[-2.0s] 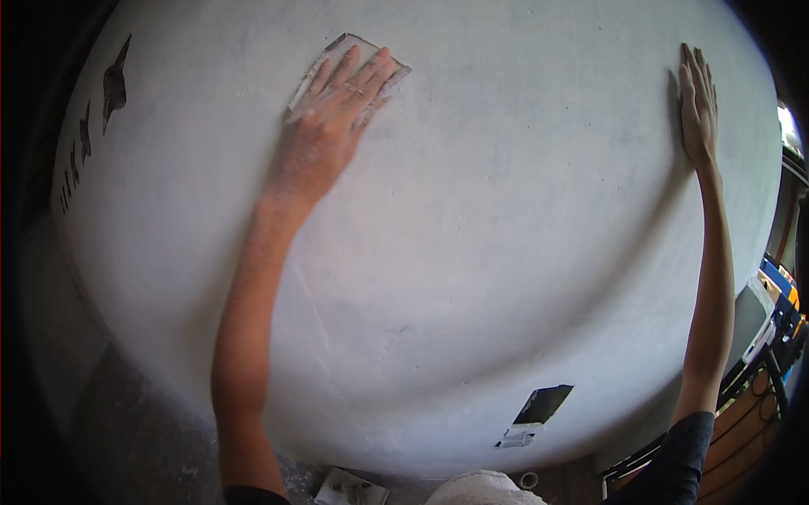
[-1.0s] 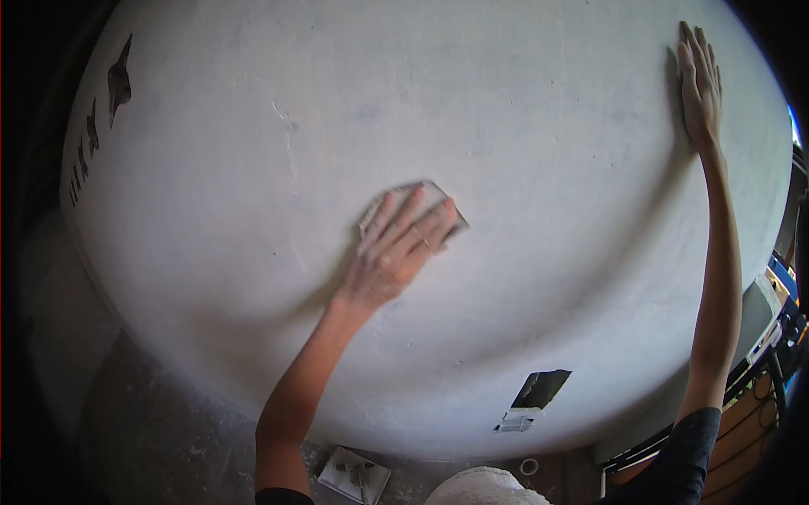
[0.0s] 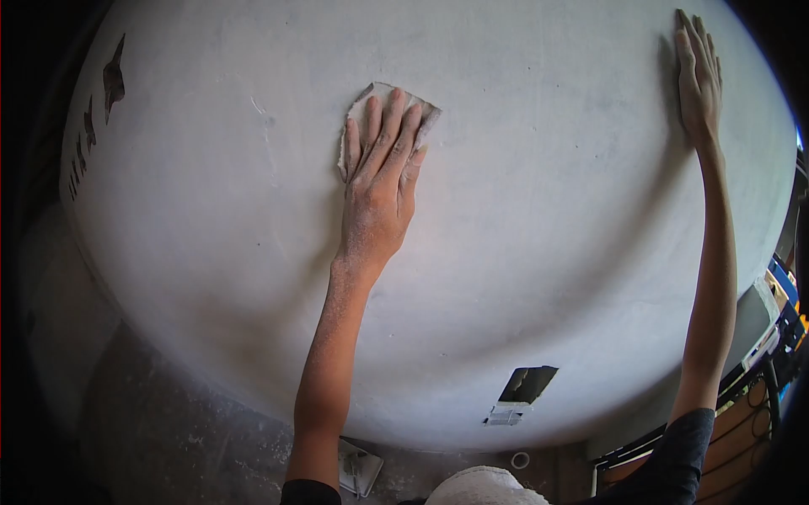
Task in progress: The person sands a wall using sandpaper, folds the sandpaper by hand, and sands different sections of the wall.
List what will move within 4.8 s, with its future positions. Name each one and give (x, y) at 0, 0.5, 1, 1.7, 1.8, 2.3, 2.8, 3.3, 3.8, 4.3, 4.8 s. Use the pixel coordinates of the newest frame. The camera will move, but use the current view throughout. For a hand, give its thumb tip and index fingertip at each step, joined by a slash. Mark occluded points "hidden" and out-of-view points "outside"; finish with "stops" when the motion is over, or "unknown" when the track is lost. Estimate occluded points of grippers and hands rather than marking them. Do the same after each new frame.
folded piece of sandpaper: (386, 128) (377, 155) (409, 267) (417, 256) (423, 282) (357, 280) (370, 281) (451, 287) (415, 257) (404, 203) (429, 155)
left hand: (424, 172)/(424, 124) (416, 191)/(403, 146) (437, 286)/(433, 253) (445, 283)/(435, 251) (448, 298)/(437, 268) (380, 290)/(363, 266) (419, 289)/(399, 263) (463, 291)/(437, 272) (446, 260)/(419, 239) (443, 236)/(431, 196) (452, 199)/(460, 149)

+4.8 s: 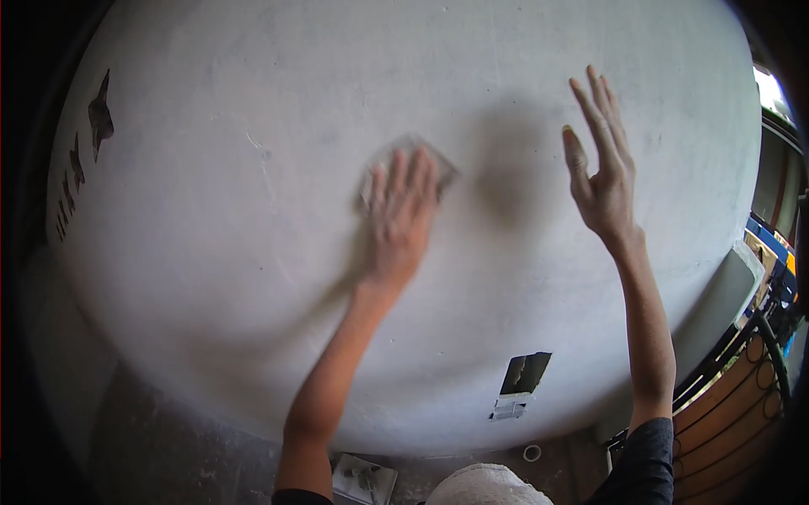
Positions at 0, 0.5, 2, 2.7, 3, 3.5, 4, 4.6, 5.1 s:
folded piece of sandpaper: (408, 174) (433, 274) (398, 106) (335, 164) (353, 121) (339, 177) (348, 209) (384, 91) (585, 290)
left hand: (432, 209)/(434, 167) (410, 273)/(420, 260) (351, 472)/(335, 466) outside outside unknown
right hand: (565, 132)/(568, 87) (448, 306)/(444, 229) (390, 142)/(350, 114) (343, 177)/(300, 156) (356, 163)/(314, 138) (359, 206)/(312, 192) (354, 237)/(314, 216) (370, 168)/(335, 137) (563, 298)/(574, 268)

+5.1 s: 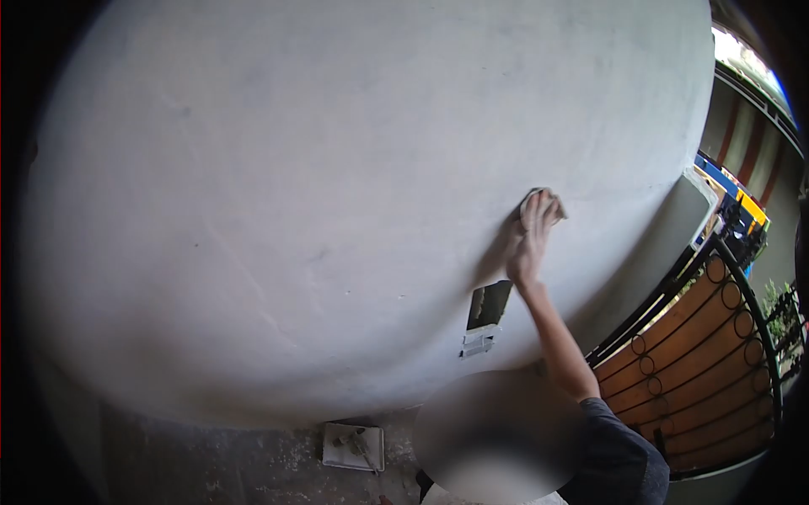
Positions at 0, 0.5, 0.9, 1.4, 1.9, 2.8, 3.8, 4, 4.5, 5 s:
folded piece of sandpaper: (542, 210) (586, 204) (525, 220) (565, 228) (570, 218) (457, 235) (353, 240) (350, 289) (352, 267) (304, 258)
right hand: (520, 220)/(528, 188) (557, 214)/(569, 187) (514, 243)/(515, 213) (548, 246)/(555, 218) (551, 227)/(566, 204) (434, 243)/(455, 214) (334, 272)/(318, 241) (340, 300)/(323, 276) (339, 286)/(322, 259) (298, 289)/(272, 266)

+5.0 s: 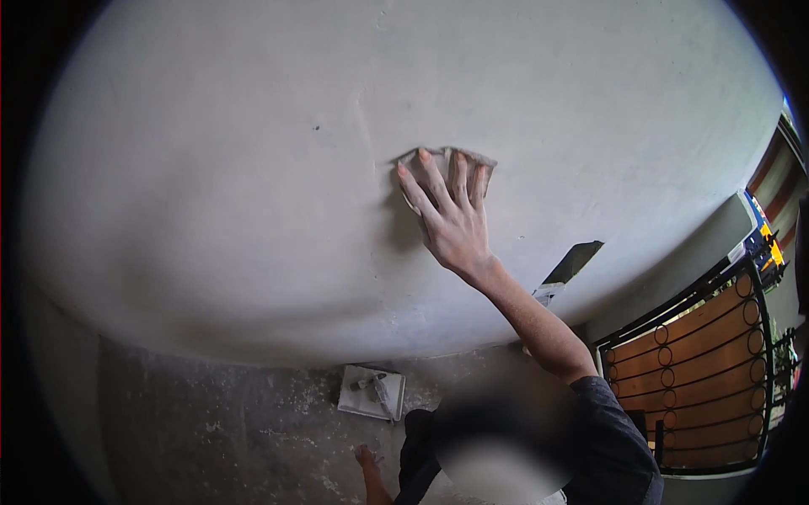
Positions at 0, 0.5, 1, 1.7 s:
folded piece of sandpaper: (446, 175) (430, 150) (389, 195) (368, 182)
left hand: (364, 443)/(359, 441) (368, 447)/(363, 447) (370, 459)/(366, 459) (364, 473)/(362, 473)
right hand: (421, 213)/(405, 178) (405, 189)/(383, 148) (376, 211)/(349, 182) (358, 205)/(325, 175)

